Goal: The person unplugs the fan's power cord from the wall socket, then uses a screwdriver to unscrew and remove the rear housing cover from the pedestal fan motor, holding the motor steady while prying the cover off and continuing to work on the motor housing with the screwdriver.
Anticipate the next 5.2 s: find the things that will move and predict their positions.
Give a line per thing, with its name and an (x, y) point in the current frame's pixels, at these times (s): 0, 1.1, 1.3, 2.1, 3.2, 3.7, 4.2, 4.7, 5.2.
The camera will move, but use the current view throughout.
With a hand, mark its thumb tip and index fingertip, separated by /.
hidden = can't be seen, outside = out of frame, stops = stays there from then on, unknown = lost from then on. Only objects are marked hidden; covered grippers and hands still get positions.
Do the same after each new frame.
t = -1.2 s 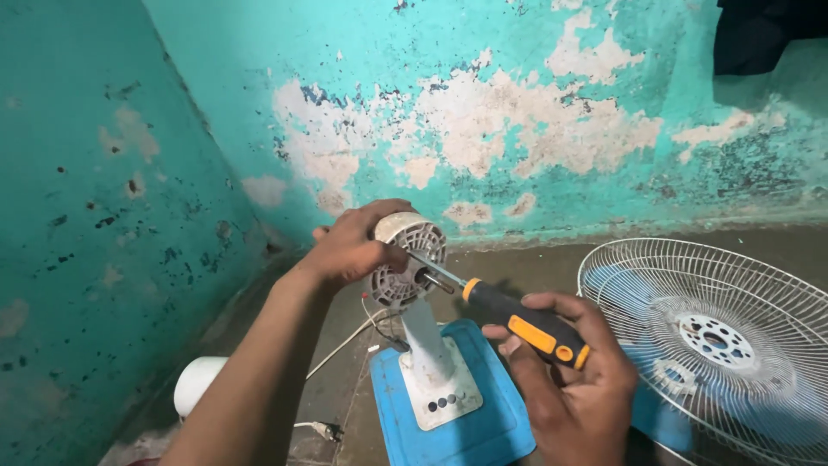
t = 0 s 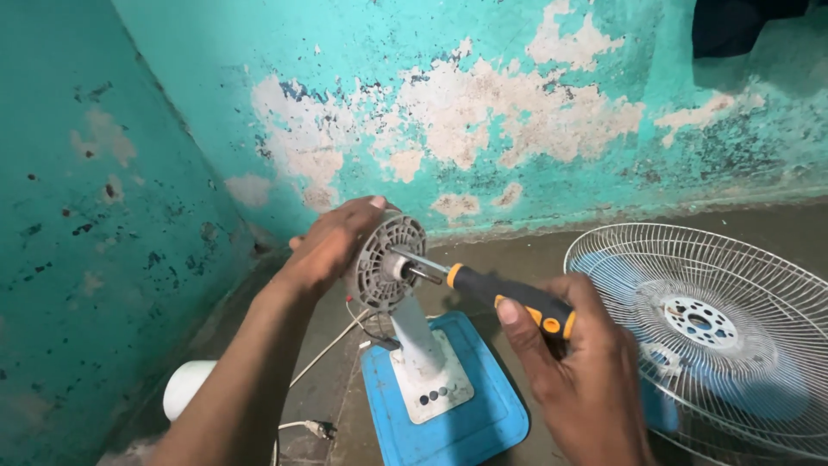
black and orange screwdriver: (492, 291) (488, 295) (487, 294) (471, 299) (490, 274) (491, 280) (488, 279) (491, 273) (477, 284)
fan with exposed motor and blue base: (387, 263) (383, 262) (383, 262) (371, 268) (374, 266) (378, 265) (377, 263) (380, 262) (364, 269)
left hand: (381, 204)/(393, 213) (359, 197)/(389, 217) (359, 202)/(387, 218) (368, 173)/(367, 186) (397, 163)/(410, 219) (393, 159)/(412, 224) (377, 149)/(411, 218) (359, 143)/(406, 197) (306, 136)/(376, 172)
right hand: (508, 310)/(528, 296) (507, 310)/(526, 291) (502, 316)/(529, 285) (488, 331)/(511, 282) (516, 285)/(527, 264) (515, 290)/(529, 274) (514, 294)/(526, 281) (518, 286)/(528, 264) (494, 311)/(511, 266)

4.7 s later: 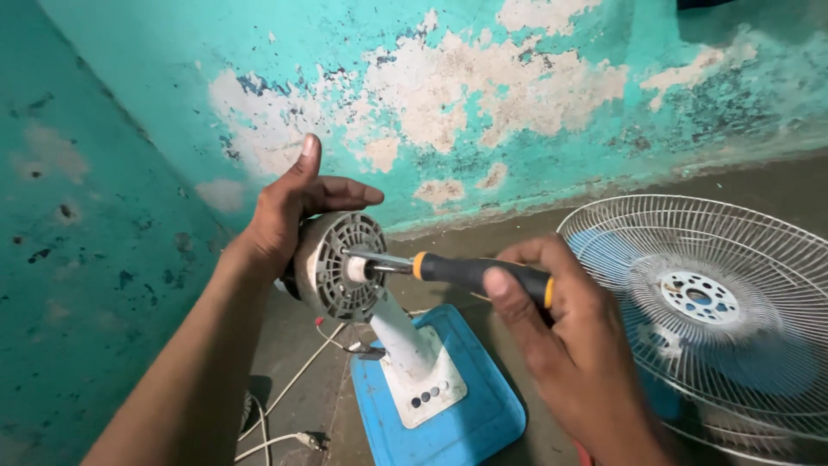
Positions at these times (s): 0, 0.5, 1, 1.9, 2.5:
black and orange screwdriver: (459, 272) (438, 290) (435, 307) (442, 298) (443, 294)
left hand: (301, 134)/(369, 191) (248, 131)/(337, 165) (322, 163)/(326, 186) (329, 141)/(344, 205) (308, 142)/(340, 204)
right hand: (488, 286)/(502, 258) (458, 320)/(478, 265) (451, 339)/(475, 289) (461, 328)/(483, 290) (461, 328)/(486, 282)

